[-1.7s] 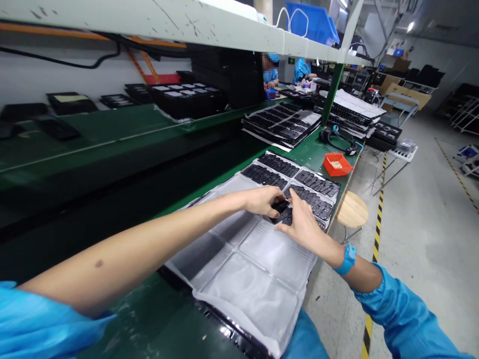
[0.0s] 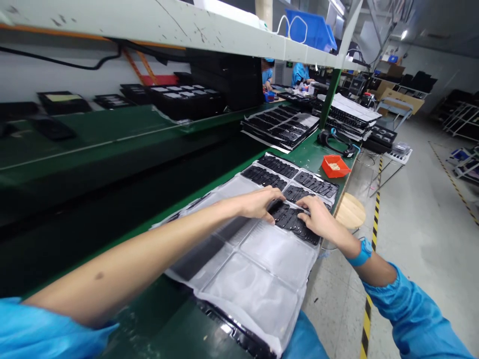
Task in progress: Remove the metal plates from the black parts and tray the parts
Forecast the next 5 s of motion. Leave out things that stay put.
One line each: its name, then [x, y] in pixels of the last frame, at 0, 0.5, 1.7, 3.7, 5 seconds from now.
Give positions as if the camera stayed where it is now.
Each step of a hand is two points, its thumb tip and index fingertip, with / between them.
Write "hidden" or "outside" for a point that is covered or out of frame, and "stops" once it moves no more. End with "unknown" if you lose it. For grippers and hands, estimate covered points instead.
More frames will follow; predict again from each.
black plastic part: [277, 207] [277, 208] [277, 209] [279, 209] [256, 203]
black part with metal plate: hidden hidden hidden [131, 242] [150, 220]
right hand: [299, 214]/[294, 207] [297, 212]/[288, 209] [308, 209]/[288, 208] [278, 213]/[278, 204] [267, 201]/[255, 198]

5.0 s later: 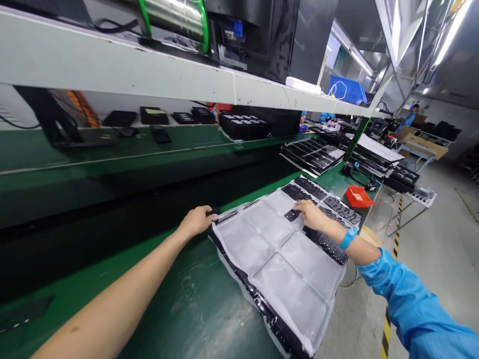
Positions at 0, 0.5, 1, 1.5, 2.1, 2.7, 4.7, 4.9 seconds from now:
black part with metal plate: [213, 212] [188, 226] [148, 303] outside outside outside stops
black part with metal plate: hidden hidden hidden hidden hidden hidden [139, 283] [157, 268]
left hand: [220, 214]/[213, 218] [199, 230]/[194, 232] [159, 303]/[151, 314] outside outside [149, 296]/[159, 291] [160, 242]/[153, 230] [151, 260]/[137, 245]
right hand: [300, 215]/[290, 211] [312, 222]/[288, 218] [317, 219]/[295, 211] [287, 215]/[286, 210] [286, 221]/[283, 216] [274, 309]/[259, 322] [279, 179]/[282, 182] [286, 171]/[286, 175]

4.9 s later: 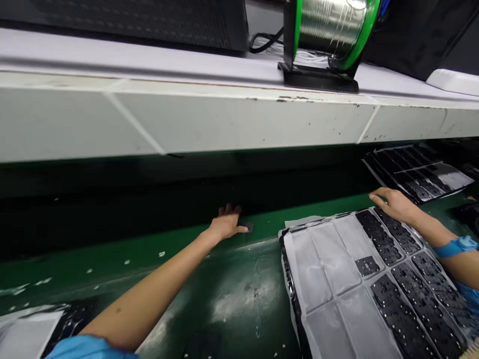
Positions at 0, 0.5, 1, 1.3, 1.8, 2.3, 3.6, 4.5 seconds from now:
black part with metal plate: [202, 345] [202, 345] [202, 345] [232, 340] outside outside stops
black part with metal plate: [245, 226] [261, 229] [255, 291] [221, 354] stops
black part with metal plate: hidden hidden hidden outside [262, 314] outside outside outside
left hand: [244, 229]/[240, 213] [264, 226]/[263, 218] [244, 291]/[249, 289] outside/[234, 346] outside outside outside outside
right hand: [372, 196]/[368, 199] outside outside outside/[264, 346] [260, 323]/[264, 316] outside outside outside

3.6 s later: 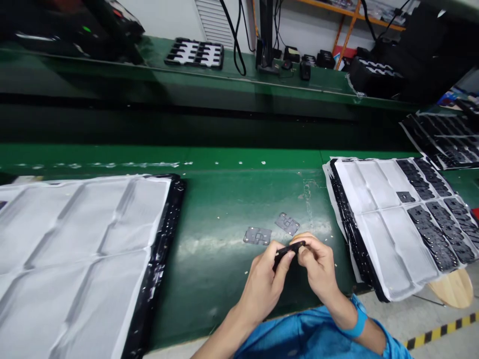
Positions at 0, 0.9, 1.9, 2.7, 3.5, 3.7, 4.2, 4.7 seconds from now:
left hand: [290, 254]/[286, 266] [282, 245]/[286, 264] [283, 247]/[287, 265] [283, 245]/[287, 264] [280, 247]/[285, 266] [279, 250]/[286, 268] [280, 244]/[285, 263] [281, 250]/[285, 266]
right hand: [300, 247]/[291, 253] [301, 249]/[295, 259] [304, 252]/[296, 260] [301, 250]/[294, 259] [299, 251]/[293, 259] stops

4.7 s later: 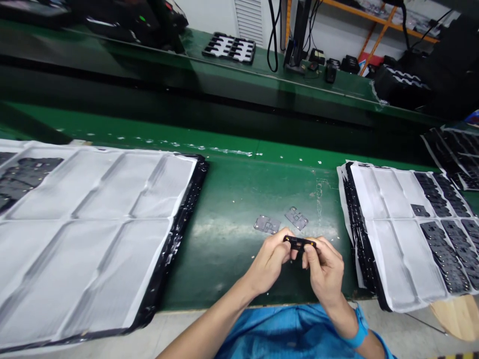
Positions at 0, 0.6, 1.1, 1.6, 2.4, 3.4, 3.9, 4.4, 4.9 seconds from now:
black part with metal plate: [300, 242] [300, 241] [300, 241] [300, 242] [299, 240] [296, 241] [292, 244] [289, 250] [290, 251]
left hand: [290, 241]/[291, 256] [290, 236]/[291, 255] [292, 240]/[292, 253] [290, 234]/[291, 253] [291, 241]/[291, 255] [290, 235]/[294, 238] [286, 239]/[292, 242] [282, 236]/[288, 244] [288, 245]/[292, 245]
right hand: [309, 246]/[300, 255] [307, 244]/[301, 256] [308, 244]/[299, 251] [307, 245]/[298, 250] [308, 242]/[301, 250] [303, 241]/[300, 253] [300, 247]/[295, 257] [297, 254]/[289, 257] [306, 243]/[300, 245]

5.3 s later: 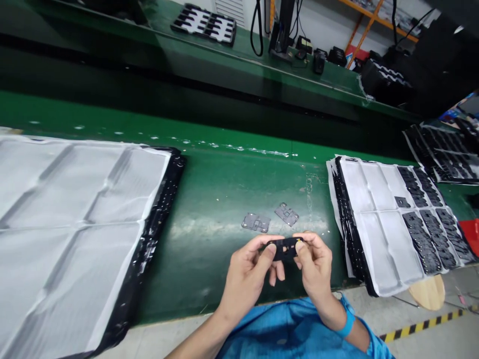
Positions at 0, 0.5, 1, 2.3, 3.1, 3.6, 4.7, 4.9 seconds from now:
black part with metal plate: [287, 213] [287, 213] [287, 213] [287, 214] [294, 220] [283, 240] stops
black part with metal plate: [284, 248] [284, 249] [279, 251] [221, 191] stops
left hand: [278, 242]/[282, 243] [279, 247]/[283, 247] [276, 245]/[280, 245] [213, 186]/[218, 186] [265, 238]/[268, 220] [280, 244]/[276, 257] [276, 244]/[275, 253] [275, 243]/[273, 256]
right hand: [298, 240]/[292, 241] [297, 237]/[292, 243] [293, 239]/[287, 243] [292, 228]/[287, 223] [297, 224]/[293, 228] [294, 234]/[286, 237] [292, 239]/[280, 241] [292, 234]/[281, 239]

